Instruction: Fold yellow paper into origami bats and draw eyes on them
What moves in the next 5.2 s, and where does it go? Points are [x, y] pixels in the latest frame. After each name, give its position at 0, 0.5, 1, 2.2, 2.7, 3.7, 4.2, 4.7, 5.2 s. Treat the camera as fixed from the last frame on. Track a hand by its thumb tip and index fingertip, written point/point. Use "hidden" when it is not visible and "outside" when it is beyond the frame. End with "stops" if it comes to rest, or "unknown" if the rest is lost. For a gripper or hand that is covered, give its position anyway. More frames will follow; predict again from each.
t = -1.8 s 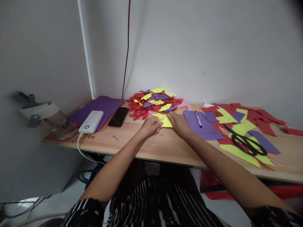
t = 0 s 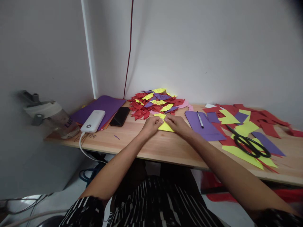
yellow folded paper: [165, 127] [167, 123] [168, 122] [168, 122] [163, 125] [163, 127] [165, 127] [167, 122] [168, 121]
right hand: [165, 120]/[168, 124] [170, 115]/[173, 120] [171, 114]/[175, 120] [170, 115]/[175, 120] [164, 120]/[169, 125] [163, 121]/[168, 125] [165, 121]/[169, 124] [169, 115]/[175, 120] [169, 115]/[176, 120]

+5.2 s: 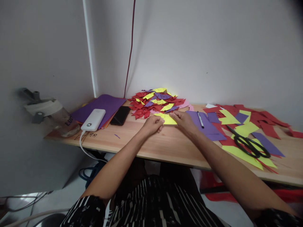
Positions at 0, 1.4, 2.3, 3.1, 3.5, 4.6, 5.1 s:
yellow folded paper: [169, 120] [159, 118] [168, 123] [168, 120] [168, 120] [164, 121] [157, 117]
left hand: [166, 121]/[161, 127] [156, 112]/[153, 119] [166, 120]/[161, 127] [165, 118]/[159, 126] [165, 118]/[160, 125] [165, 124]/[162, 126] [160, 119]/[158, 121]
right hand: [170, 114]/[177, 120] [163, 120]/[171, 127] [169, 115]/[173, 121] [171, 113]/[171, 118] [170, 113]/[168, 114] [168, 120]/[169, 122] [162, 123]/[158, 121]

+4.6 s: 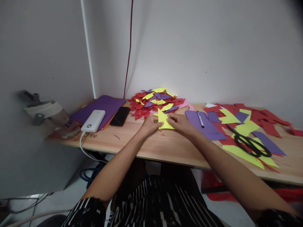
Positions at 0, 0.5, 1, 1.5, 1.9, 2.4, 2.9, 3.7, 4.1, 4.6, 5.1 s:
yellow folded paper: [164, 121] [156, 117] [157, 117] [158, 123] [159, 123] [162, 123] [161, 124] stops
left hand: [165, 124]/[162, 126] [160, 119]/[158, 121] [160, 120]/[161, 120] [153, 127]/[157, 123] [156, 127]/[154, 129] [159, 126]/[157, 128] [158, 125]/[158, 127] [156, 127]/[157, 129] [155, 127]/[156, 130] [156, 129]/[157, 132] [157, 129]/[159, 130]
right hand: [168, 120]/[169, 122] [162, 124]/[158, 121] [163, 122]/[161, 123] [162, 127]/[161, 129] [162, 126]/[162, 128] [165, 124]/[166, 126] stops

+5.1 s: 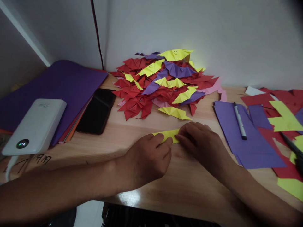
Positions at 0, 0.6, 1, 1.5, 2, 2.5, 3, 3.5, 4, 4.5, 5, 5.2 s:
yellow folded paper: [170, 136] [170, 135] [170, 135] [172, 136] [174, 135] [174, 136] [173, 139] [175, 142] [175, 146] [183, 181] [184, 181] [179, 176]
left hand: [168, 149]/[170, 148] [169, 149]/[170, 148] [169, 151]/[173, 146] [167, 151]/[173, 146] [168, 152]/[171, 147] [167, 155]/[169, 150] [167, 158]/[174, 148] [164, 161]/[171, 149] [164, 164]/[172, 151] [177, 206]/[183, 187] [175, 205]/[184, 186] [174, 203]/[181, 183]
right hand: [179, 135]/[183, 139] [179, 134]/[184, 139] [180, 132]/[184, 139] [185, 136]/[179, 129] [179, 162]/[170, 143] [177, 161]/[171, 142] [171, 154]/[171, 143] [178, 162]/[174, 142] [174, 165]/[179, 148] [179, 212]/[177, 180] [179, 219]/[179, 185] [177, 211]/[176, 180]

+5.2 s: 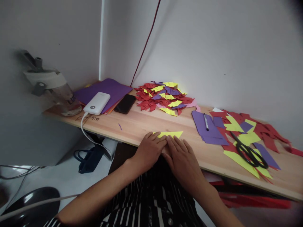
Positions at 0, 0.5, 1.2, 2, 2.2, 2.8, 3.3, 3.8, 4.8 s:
yellow folded paper: [168, 135] [168, 137] [168, 140] stops
left hand: [163, 148]/[168, 140] [162, 150]/[168, 143] [164, 156]/[166, 146] [158, 154]/[166, 145] [155, 153]/[162, 146] [160, 156]/[167, 145] [160, 157]/[169, 148] stops
right hand: [165, 153]/[166, 139] [165, 152]/[165, 142] [168, 158]/[168, 147] [168, 164]/[166, 147] [168, 163]/[166, 146] [171, 163]/[168, 147] [174, 164]/[173, 149] [166, 162]/[167, 143] [179, 155]/[180, 143]

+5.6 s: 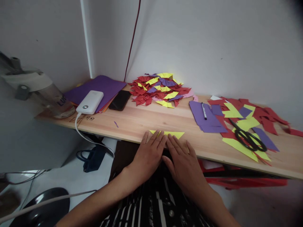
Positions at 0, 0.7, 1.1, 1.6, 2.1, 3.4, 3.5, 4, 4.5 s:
left hand: [163, 152]/[167, 137] [157, 153]/[158, 135] [162, 153]/[165, 136] [161, 150]/[166, 136] [160, 150]/[165, 136] [159, 147]/[159, 136] [160, 146]/[160, 138] [162, 143]/[161, 138] [162, 142]/[162, 140]
right hand: [164, 156]/[165, 140] [164, 155]/[166, 139] [166, 156]/[167, 140] [163, 154]/[165, 135] [172, 151]/[176, 136] [170, 141]/[170, 134] [169, 141]/[170, 135] [169, 142]/[170, 138] [169, 141]/[170, 140]

